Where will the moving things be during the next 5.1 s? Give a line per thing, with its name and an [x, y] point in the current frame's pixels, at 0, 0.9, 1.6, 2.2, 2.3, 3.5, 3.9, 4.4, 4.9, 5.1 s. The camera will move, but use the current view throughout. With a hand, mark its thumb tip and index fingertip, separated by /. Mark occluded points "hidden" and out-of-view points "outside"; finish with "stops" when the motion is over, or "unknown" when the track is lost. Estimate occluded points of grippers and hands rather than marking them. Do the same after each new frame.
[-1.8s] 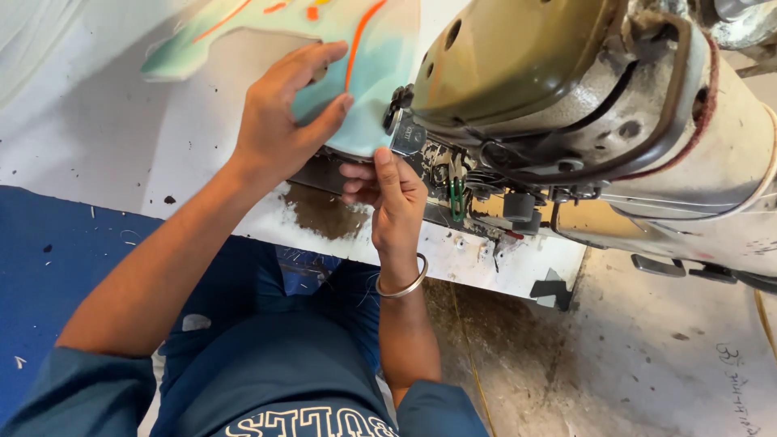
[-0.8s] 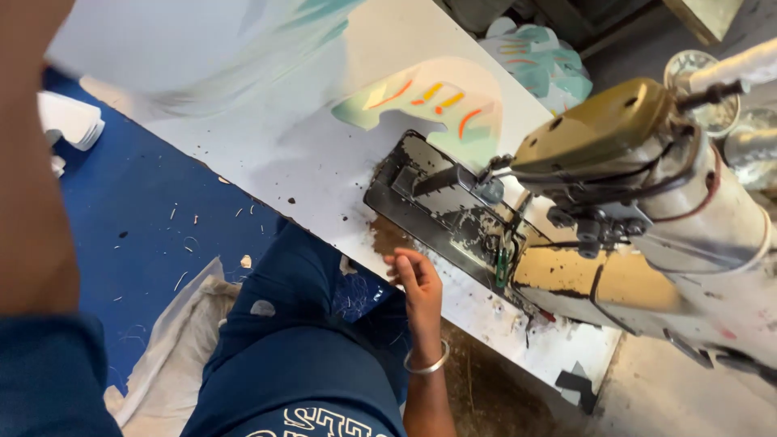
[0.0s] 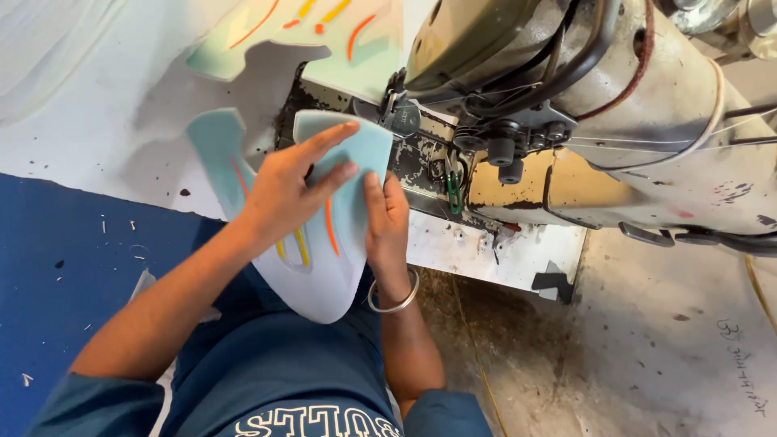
teal and white shoe upper: [303, 228] [299, 200] [284, 190] [278, 181] [274, 183] [303, 73] [299, 61] [229, 107] [293, 153] [281, 134]
left hand: [352, 174]/[344, 119] [353, 137]/[354, 103] [350, 134]/[355, 97] [242, 178]/[182, 144] [233, 183]/[200, 160] [235, 60]/[225, 42] [227, 76]/[223, 73] [239, 201]/[229, 187] [286, 232]/[292, 221] [258, 250]/[252, 237]
right hand: [374, 178]/[359, 171] [557, 233]/[578, 239] [421, 57]/[418, 42] [347, 209]/[348, 182] [349, 206]/[347, 178] [369, 165]/[350, 151] [378, 162]/[356, 177] [371, 165]/[345, 177] [369, 170]/[355, 161] [369, 166]/[348, 158]

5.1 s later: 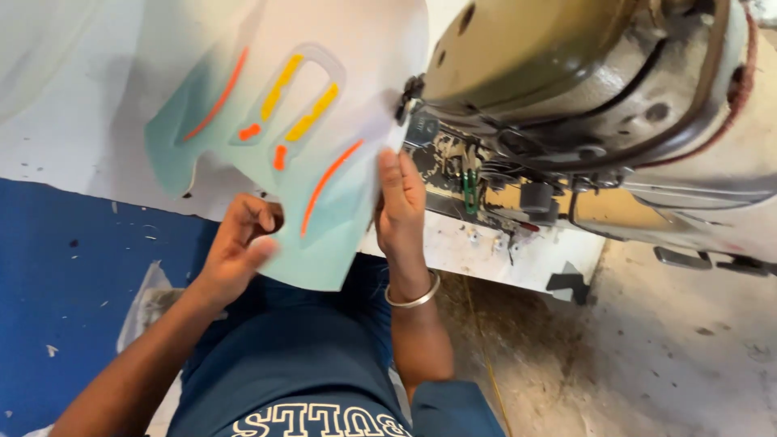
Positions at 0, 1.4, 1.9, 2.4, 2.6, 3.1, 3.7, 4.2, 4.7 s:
teal and white shoe upper: [297, 121] outside stops
teal and white shoe upper: hidden hidden hidden hidden [218, 197] [296, 230] [302, 218] [296, 211] [293, 210]
left hand: [272, 244]/[266, 229] [247, 39]/outside unknown
right hand: [394, 155]/[370, 145] [412, 200]/[392, 196] [350, 212]/[335, 211] [325, 220]/[311, 211] [382, 219]/[362, 181] [384, 195]/[373, 186] [572, 239]/[600, 235] [608, 236]/[648, 252] [400, 82]/[379, 38]

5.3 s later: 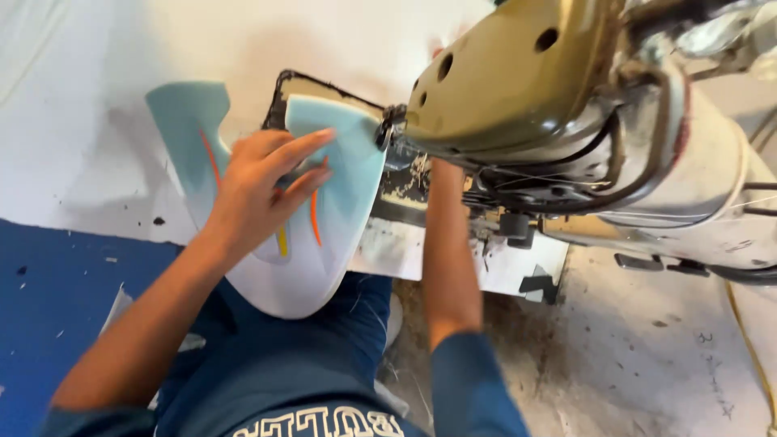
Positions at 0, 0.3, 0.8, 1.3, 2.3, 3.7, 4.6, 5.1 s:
teal and white shoe upper: [287, 228] [278, 219] [267, 171] [296, 122] [286, 104] [297, 113] [317, 18] [317, 18]
left hand: [326, 176]/[333, 140] [230, 207]/[174, 172] [212, 202]/[206, 171] [235, 155]/[220, 124] [225, 124]/[210, 138] [307, 221]/[298, 171] [332, 95]/[327, 39] unknown
right hand: [427, 89]/[448, 71] [352, 237]/[348, 209] [368, 213]/[357, 182] [381, 194]/[372, 168] [388, 182]/[369, 188] [383, 185]/[360, 167] [377, 197]/[357, 182] [358, 230]/[346, 223]

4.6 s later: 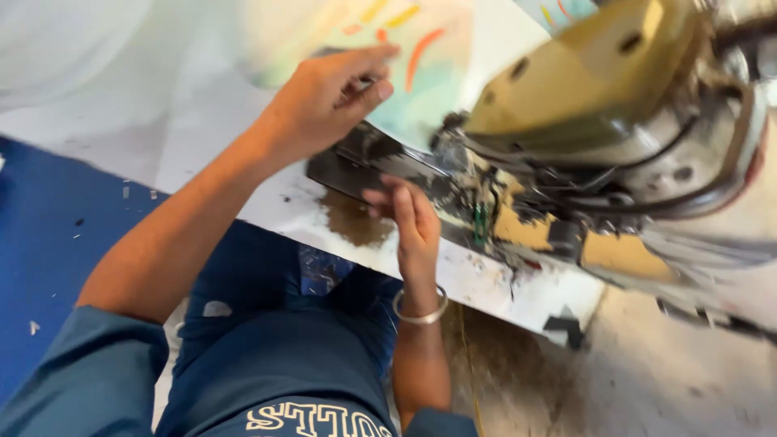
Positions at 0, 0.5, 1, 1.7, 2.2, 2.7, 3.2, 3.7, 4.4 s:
teal and white shoe upper: hidden hidden hidden [327, 255] [331, 235] [339, 224] [332, 224] [332, 215] [331, 202]
right hand: [404, 192]/[385, 177] [377, 225]/[365, 218] [339, 225]/[335, 205] [417, 222]/[395, 212] [418, 192]/[392, 194] [605, 293]/[635, 301] [516, 208]/[531, 201] [429, 93]/[437, 50] outside

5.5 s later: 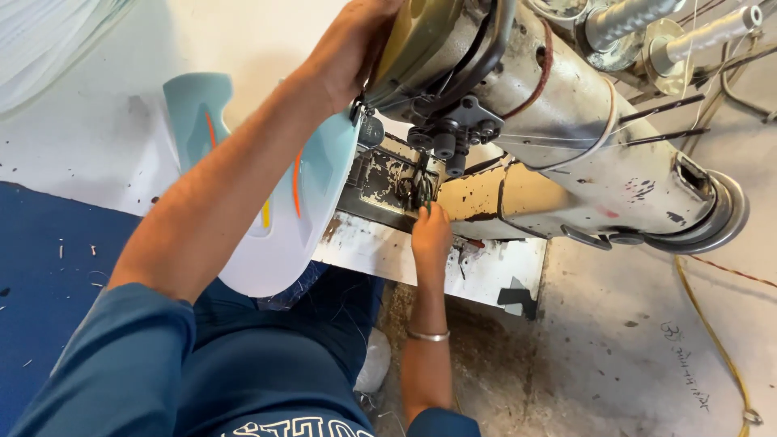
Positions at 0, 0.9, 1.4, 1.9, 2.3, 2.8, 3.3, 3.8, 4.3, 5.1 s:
teal and white shoe upper: [267, 200] [258, 190] [249, 190] [251, 193] [253, 178] stops
green thread snips: [425, 197] [391, 149] [436, 212] [417, 235] [404, 250] [390, 266] [398, 219] [404, 183] [388, 188] [388, 188]
black scissors: [410, 185] [410, 185] [410, 185] [410, 185] [410, 185] [410, 185] [410, 185] [410, 185] [429, 165] [378, 271]
left hand: [396, 3]/[415, 17] [367, 118]/[359, 102] [348, 128]/[355, 125] [328, 150]/[322, 143] [330, 211]/[330, 208] [313, 299]/[317, 276] [350, 212]/[356, 206] [303, 225]/[305, 222] [285, 210]/[291, 203] [283, 218]/[286, 210]
right hand: [420, 208]/[428, 203] [372, 146]/[386, 126] [443, 208]/[456, 188] [699, 243]/[699, 223] [512, 225]/[504, 213] [367, 262]/[362, 255] [409, 316]/[418, 300] [400, 169]/[416, 169] [422, 170]/[416, 179] [391, 297]/[395, 283]

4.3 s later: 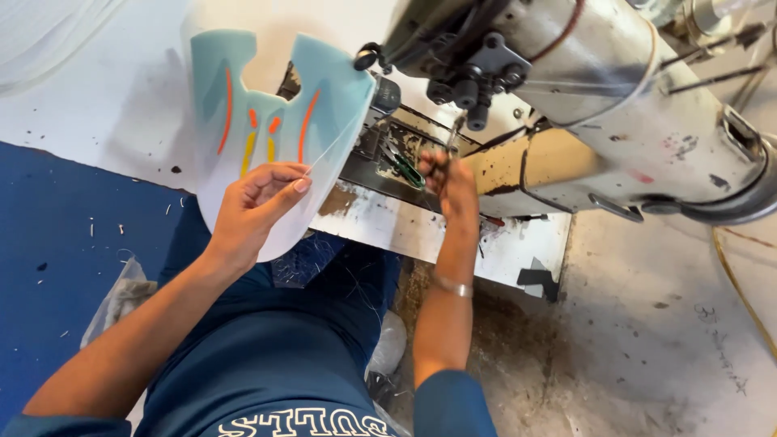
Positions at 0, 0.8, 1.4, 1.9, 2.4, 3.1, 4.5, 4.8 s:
teal and white shoe upper: [265, 143] [265, 143] [265, 143] [257, 158] [252, 162] [252, 162] [276, 162] [287, 167]
black scissors: [449, 148] [397, 257] [401, 225] [405, 201] stops
left hand: [301, 188]/[307, 182] [299, 197]/[302, 189] [333, 204]/[335, 200] [340, 136]/[337, 119] [359, 109]/[358, 94] [361, 110]/[361, 94] [359, 98]/[370, 78] [359, 95]/[365, 81]
right hand: [440, 155]/[435, 165] [407, 284]/[411, 270] [346, 200]/[341, 179] [390, 119]/[393, 111] [398, 123]/[399, 119] [392, 123]/[393, 120] [481, 82]/[469, 78] [461, 98]/[450, 105]

